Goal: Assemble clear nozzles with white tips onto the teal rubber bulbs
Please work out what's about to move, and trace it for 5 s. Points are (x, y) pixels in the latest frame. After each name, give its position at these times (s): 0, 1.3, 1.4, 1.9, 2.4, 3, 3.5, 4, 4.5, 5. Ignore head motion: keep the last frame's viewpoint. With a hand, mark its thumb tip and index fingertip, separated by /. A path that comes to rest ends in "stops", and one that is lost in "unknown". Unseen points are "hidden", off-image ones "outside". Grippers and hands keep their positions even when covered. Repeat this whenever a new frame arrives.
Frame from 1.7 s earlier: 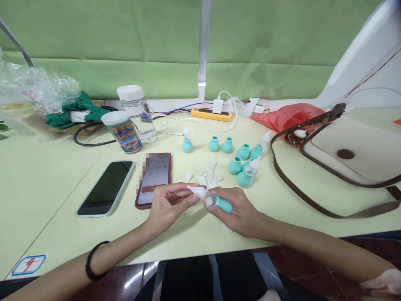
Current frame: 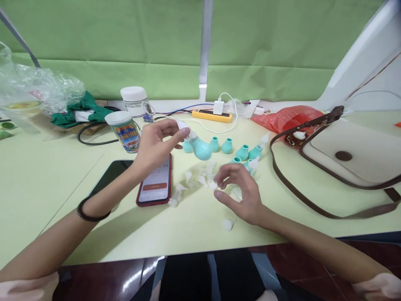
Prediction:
teal bulb with clear nozzle and white tip: (200, 147) (192, 156) stops
clear plastic nozzle: (228, 224) (216, 201) (216, 200) (214, 197) (216, 193) (206, 195) (209, 201) (206, 198) stops
left hand: (192, 133)/(190, 135) (195, 146)/(192, 135) (194, 144)/(190, 130) (202, 174)/(207, 174) (204, 168)/(210, 164) (205, 199)/(207, 193) (210, 208)/(210, 200) (208, 203)/(206, 194) stops
right hand: (217, 198)/(221, 177) (219, 206)/(221, 203) (219, 203)/(221, 202) (217, 201)/(216, 199) (215, 196)/(215, 192) (210, 187)/(209, 186) (211, 187)/(210, 188) (211, 198)/(210, 199) stops

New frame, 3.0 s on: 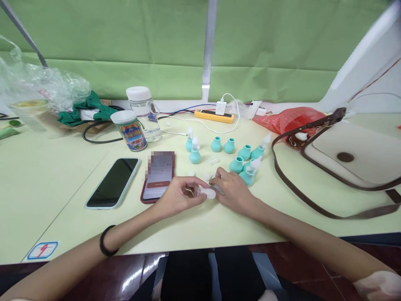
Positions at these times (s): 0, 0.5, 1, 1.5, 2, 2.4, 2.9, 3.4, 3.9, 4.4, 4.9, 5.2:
teal rubber bulb: (236, 166) (236, 166) (236, 166) (236, 166) (236, 166) (236, 166) (236, 166) (236, 166) (236, 166) (236, 166) (236, 163) (234, 158)
clear plastic nozzle: (208, 193) (211, 199) (209, 196) (206, 194) (207, 195) (210, 195) (213, 197) (219, 177) (222, 176) (229, 179) (223, 195) (224, 195)
left hand: (207, 197)/(210, 191) (212, 205)/(212, 198) (210, 201)/(208, 192) (209, 201)/(208, 193) (209, 202)/(209, 194) (208, 203)/(212, 190) (210, 203)/(212, 192) (196, 184)/(199, 177) (193, 186)/(182, 183) (203, 174)/(206, 170) (236, 168)/(236, 158) (237, 160)/(234, 154)
right hand: (212, 186)/(211, 185) (212, 185)/(212, 187) (213, 196)/(212, 197) (213, 198)/(210, 196) (212, 196)/(212, 196) (208, 198)/(208, 198) (211, 191)/(210, 204) (219, 177)/(217, 182) (220, 179)/(220, 176) (229, 179)/(227, 179) (222, 202)/(222, 197) (223, 200)/(224, 196)

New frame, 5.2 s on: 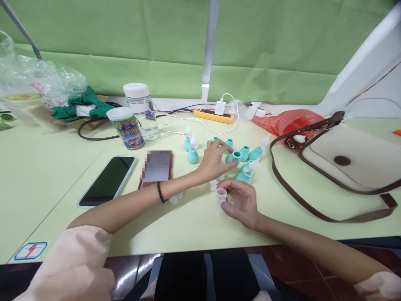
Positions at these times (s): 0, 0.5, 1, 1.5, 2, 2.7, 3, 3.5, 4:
teal rubber bulb: (232, 159) (187, 198) (180, 202) (181, 200) (182, 203) (184, 207) (185, 206) (189, 211) (188, 208)
clear plastic nozzle: (221, 196) (217, 194) (207, 200) stops
left hand: (235, 162)/(233, 155) (198, 204)/(200, 194) (200, 210)/(198, 197) (201, 215)/(197, 198) (203, 213)/(198, 202) (203, 211)/(199, 202) (202, 209)/(200, 198) (202, 214)/(204, 199) (198, 212)/(202, 198)
right hand: (220, 202)/(222, 197) (218, 203)/(218, 192) (209, 206)/(208, 198) (217, 203)/(209, 202) (217, 207)/(205, 207) (205, 212)/(202, 202) (205, 217)/(202, 201) (206, 208)/(202, 200) (206, 204)/(203, 200)

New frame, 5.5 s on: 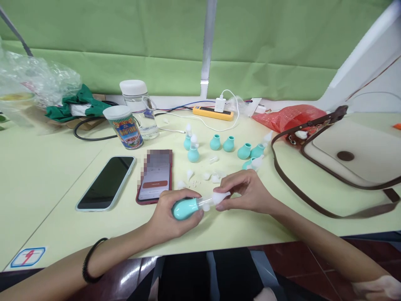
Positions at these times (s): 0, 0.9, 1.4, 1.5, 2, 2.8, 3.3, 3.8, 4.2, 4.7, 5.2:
teal rubber bulb: (184, 209) (184, 207) (184, 210) (185, 213) (187, 214) (171, 143) stops
clear plastic nozzle: (206, 202) (205, 202) (204, 205) (205, 207) (207, 208) (171, 132) stops
white cone tip: (220, 196) (218, 197) (217, 201) (217, 204) (221, 203) (170, 124) (167, 127) stops
clear plastic nozzle: hidden hidden (215, 178) (215, 178) (215, 178) (215, 178) (214, 180) (213, 181) (214, 183) (212, 182) (212, 191)
left hand: (201, 211)/(201, 201) (201, 211)/(202, 204) (201, 213)/(203, 206) (202, 215)/(204, 208) (204, 218)/(208, 207) (172, 134)/(169, 125) (171, 138)/(163, 119) (199, 181)/(198, 179) (196, 183)/(190, 187) (201, 183)/(204, 184) (202, 192)/(207, 191)
right hand: (219, 212)/(214, 196) (217, 210)/(212, 198) (216, 214)/(213, 207) (217, 216)/(213, 210) (222, 220)/(217, 206) (213, 227)/(204, 215) (213, 192)/(205, 186) (217, 186)/(210, 175) (224, 182)/(214, 180) (211, 189)/(209, 179) (210, 198)/(208, 186)

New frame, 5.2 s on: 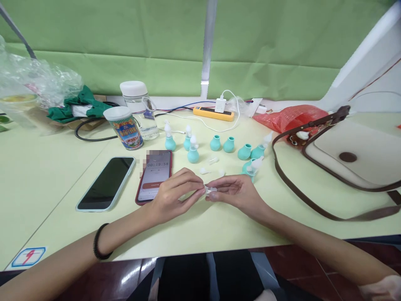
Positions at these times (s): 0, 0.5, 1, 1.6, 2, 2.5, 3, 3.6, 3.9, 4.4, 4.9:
teal rubber bulb: (229, 145) (229, 145) (229, 145) (229, 145) (229, 145) (231, 146) (232, 146) (244, 132) (211, 188) (206, 200) (203, 191)
teal rubber bulb: (216, 144) (216, 144) (216, 144) (216, 144) (216, 144) hidden hidden hidden (195, 194) (194, 233) (192, 230)
clear plastic nozzle: (211, 192) (212, 193) (209, 193) (205, 185) (209, 191) (217, 188) (218, 189) (221, 181) (230, 182) (224, 177) (224, 175)
left hand: (202, 193)/(206, 192) (202, 197)/(211, 193) (203, 199)/(212, 185) (199, 193)/(203, 180) (205, 199)/(208, 186) (231, 145)/(237, 134) (234, 147)/(231, 139) (245, 138)/(244, 121) (219, 199)/(218, 178) (210, 209)/(207, 200) (206, 200)/(203, 181)
right hand: (210, 199)/(207, 187) (212, 196)/(208, 187) (214, 194)/(209, 186) (218, 183)/(213, 178) (209, 197)/(204, 185) (212, 192)/(213, 188) (212, 193)/(213, 189) (227, 177)/(223, 180) (226, 174)/(229, 178) (218, 184)/(217, 177) (221, 179)/(220, 171)

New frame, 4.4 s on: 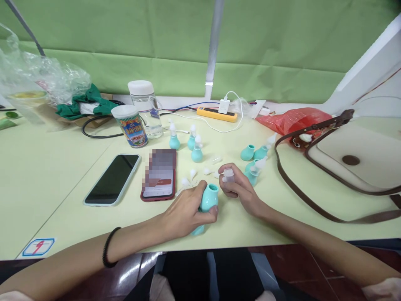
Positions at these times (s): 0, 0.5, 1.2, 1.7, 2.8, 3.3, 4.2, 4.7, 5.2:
teal rubber bulb: (210, 197) (206, 189) (202, 192) (201, 192) (199, 193) (199, 186) (201, 179) (185, 177) (181, 181)
teal rubber bulb: (198, 228) (196, 225) (194, 220) (194, 220) (194, 220) (194, 220) (205, 211) (212, 184) (209, 196)
clear plastic nozzle: (228, 176) (229, 173) (229, 187) (231, 187) (221, 189) (219, 178) (211, 162) (170, 167) (180, 176)
left hand: (214, 206)/(210, 198) (209, 198)/(207, 179) (214, 200)/(211, 191) (215, 200)/(215, 188) (214, 198)/(212, 192) (212, 186)/(211, 186) (206, 183)/(203, 172) (186, 179)/(187, 170) (199, 176)/(197, 182)
right hand: (222, 182)/(220, 175) (225, 177)/(224, 170) (226, 195)/(221, 185) (227, 197)/(229, 187) (219, 199)/(216, 187) (218, 190)/(215, 174) (206, 223)/(202, 200) (215, 193)/(218, 183) (214, 204)/(217, 195)

